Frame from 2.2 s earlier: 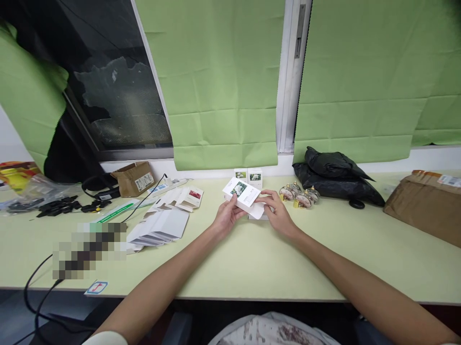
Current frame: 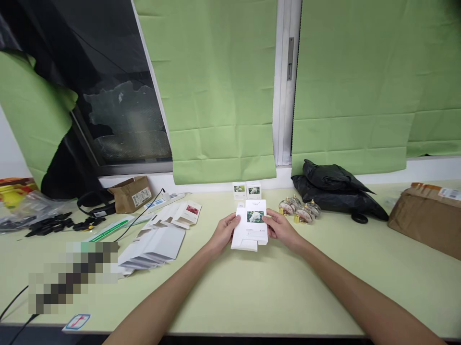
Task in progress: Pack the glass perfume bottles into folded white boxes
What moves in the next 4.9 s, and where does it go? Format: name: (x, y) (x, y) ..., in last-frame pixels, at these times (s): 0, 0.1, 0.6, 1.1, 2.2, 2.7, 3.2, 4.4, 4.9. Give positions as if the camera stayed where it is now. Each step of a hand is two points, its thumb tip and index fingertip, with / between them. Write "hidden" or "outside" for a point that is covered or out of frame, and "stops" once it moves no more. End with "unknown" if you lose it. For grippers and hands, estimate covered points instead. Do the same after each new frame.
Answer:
white perfume carton with flower picture: (251, 223) (251, 227) (250, 232) (251, 231) (249, 221) (251, 213) (255, 208) (212, 211) (196, 209)
plain white folding box insert: (263, 241) (264, 244) (264, 251) (263, 251) (260, 240) (257, 234) (261, 233) (261, 227) (261, 227)
left hand: (242, 217)/(246, 216) (241, 216)/(245, 216) (241, 216)/(244, 217) (240, 216)/(242, 220) (241, 216)/(243, 216) (240, 216)/(241, 212) (244, 220)/(239, 207) (210, 210)/(212, 210) (197, 216)/(189, 212)
right hand: (261, 217)/(260, 221) (261, 218)/(259, 222) (260, 217)/(259, 223) (260, 217)/(264, 227) (260, 219)/(262, 228) (260, 221)/(263, 228) (265, 215)/(265, 218) (273, 217)/(270, 214) (273, 221)/(273, 218)

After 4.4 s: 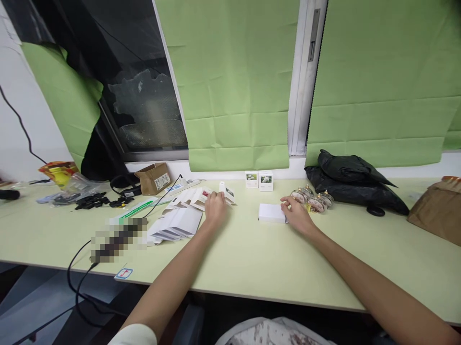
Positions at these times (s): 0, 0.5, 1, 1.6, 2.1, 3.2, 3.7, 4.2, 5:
white perfume carton with flower picture: (226, 196) (210, 193) stops
plain white folding box insert: (272, 212) (272, 212) (272, 213) (274, 221) (272, 233) (275, 239) stops
round glass perfume bottle: hidden hidden hidden (268, 211) (267, 212) (259, 216) (250, 213) (261, 220) (262, 219)
small metallic bottle cap: hidden hidden hidden hidden hidden (258, 205) (250, 204) (263, 208) (275, 196)
left hand: (223, 194)/(225, 195) (211, 200)/(204, 196) (224, 203)/(222, 202) (259, 210)/(265, 218) (267, 229)/(263, 214) (267, 225)/(260, 211) (258, 219)/(255, 212) (269, 226)/(268, 218) (269, 226)/(263, 221)
right hand: (283, 205)/(280, 202) (283, 208)/(283, 205) (284, 207)/(282, 205) (276, 207)/(275, 207) (274, 219)/(271, 203) (271, 207)/(267, 196) (270, 218)/(267, 217) (264, 211)/(261, 205) (275, 199)/(273, 197)

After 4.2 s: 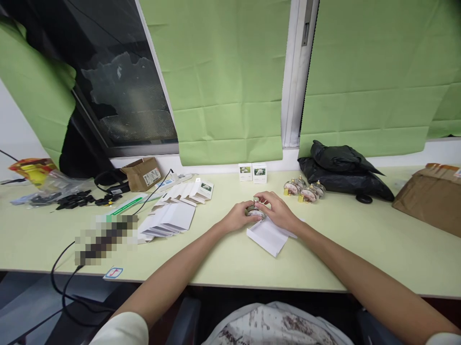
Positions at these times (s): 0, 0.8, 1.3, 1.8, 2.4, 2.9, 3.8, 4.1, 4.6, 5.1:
round glass perfume bottle: (255, 213) (256, 212) (252, 209) (251, 209) (251, 201) (240, 194) (246, 203) (246, 204) (245, 203) (251, 200)
small metallic bottle cap: (256, 200) (268, 188) (266, 206) stops
left hand: (263, 218)/(261, 210) (262, 218)/(257, 213) (260, 214)/(253, 210) (259, 214)/(255, 209) (253, 207)/(252, 201) (244, 199)/(242, 196) (250, 206)/(248, 203) (251, 206)/(249, 200) (250, 206)/(247, 199) (248, 205)/(246, 194)
right hand: (258, 204)/(254, 198) (268, 191)/(266, 189) (267, 207)/(266, 205) (257, 204)/(254, 203) (262, 198)/(259, 199) (274, 188)/(274, 191) (259, 209)/(258, 208) (259, 205)/(252, 202) stops

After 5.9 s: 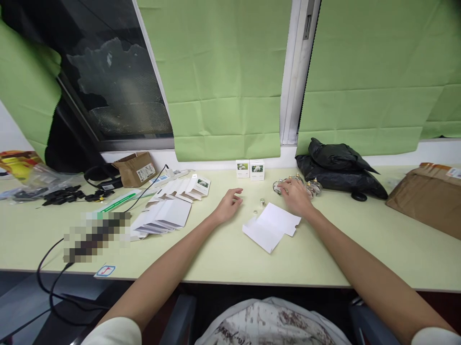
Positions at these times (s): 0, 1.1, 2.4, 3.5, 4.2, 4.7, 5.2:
plain white folding box insert: (271, 226) (271, 226) (271, 226) (267, 233) (261, 209) (250, 209) (252, 192)
left hand: (241, 200)/(242, 192) (243, 200)/(246, 198) (244, 200)/(246, 199) (261, 232)/(260, 210) (255, 206)/(261, 204) (254, 205)/(252, 198) (234, 184)/(234, 188)
right hand: (282, 188)/(278, 187) (267, 201)/(259, 201) (280, 197)/(283, 198) (265, 214)/(273, 214) (263, 197)/(267, 191) (267, 188)/(259, 192) (263, 198)/(262, 199)

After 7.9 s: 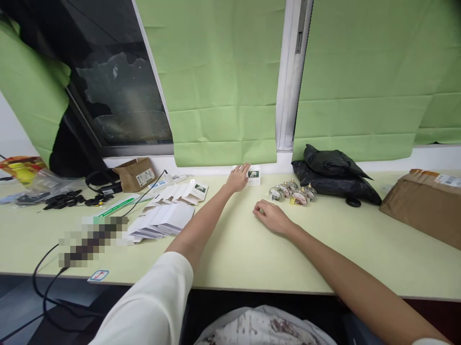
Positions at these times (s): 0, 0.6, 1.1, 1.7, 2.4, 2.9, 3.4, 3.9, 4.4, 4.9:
white perfume carton with flower picture: (254, 176) (252, 180) (239, 210) (246, 210) (245, 211) (245, 211) (245, 211) (243, 209) stops
left hand: (246, 178)/(249, 166) (249, 185)/(251, 178) (246, 217)/(242, 204) (243, 217)/(248, 197) (252, 222)/(247, 201) (257, 223)/(246, 200) (256, 226)/(248, 200) (246, 215)/(245, 201) (244, 214)/(240, 200) (247, 222)/(242, 200)
right hand: (256, 211)/(256, 214) (258, 209)/(259, 212) (264, 201)/(257, 198) (252, 202)/(253, 209) (253, 202)/(250, 204) (255, 202)/(251, 201) (254, 205)/(251, 203) (259, 205)/(252, 198) (254, 209)/(250, 208) (253, 205)/(249, 202)

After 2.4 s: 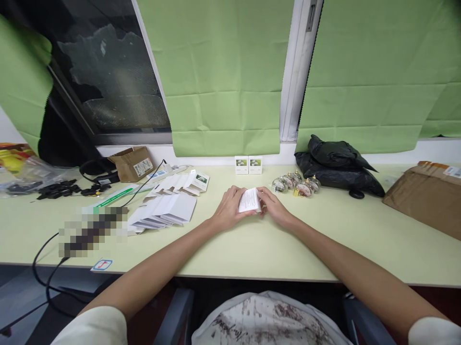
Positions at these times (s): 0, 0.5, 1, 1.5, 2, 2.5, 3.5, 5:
white perfume carton with flower picture: (249, 201) (249, 202) (249, 201) (247, 200) (242, 198) (244, 200) (247, 206) (240, 188)
left hand: (255, 213)/(250, 192) (261, 214)/(249, 191) (260, 216)/(252, 190) (249, 206)/(248, 192) (247, 204)/(243, 191) (250, 213)/(245, 191) (247, 218)/(246, 196) (239, 191)/(243, 188)
right hand: (257, 193)/(253, 195) (259, 192)/(254, 192) (258, 196)/(254, 194) (263, 195)/(256, 189) (258, 199)/(254, 198) (257, 195)/(253, 192) (261, 205)/(266, 208) (253, 194)/(254, 194)

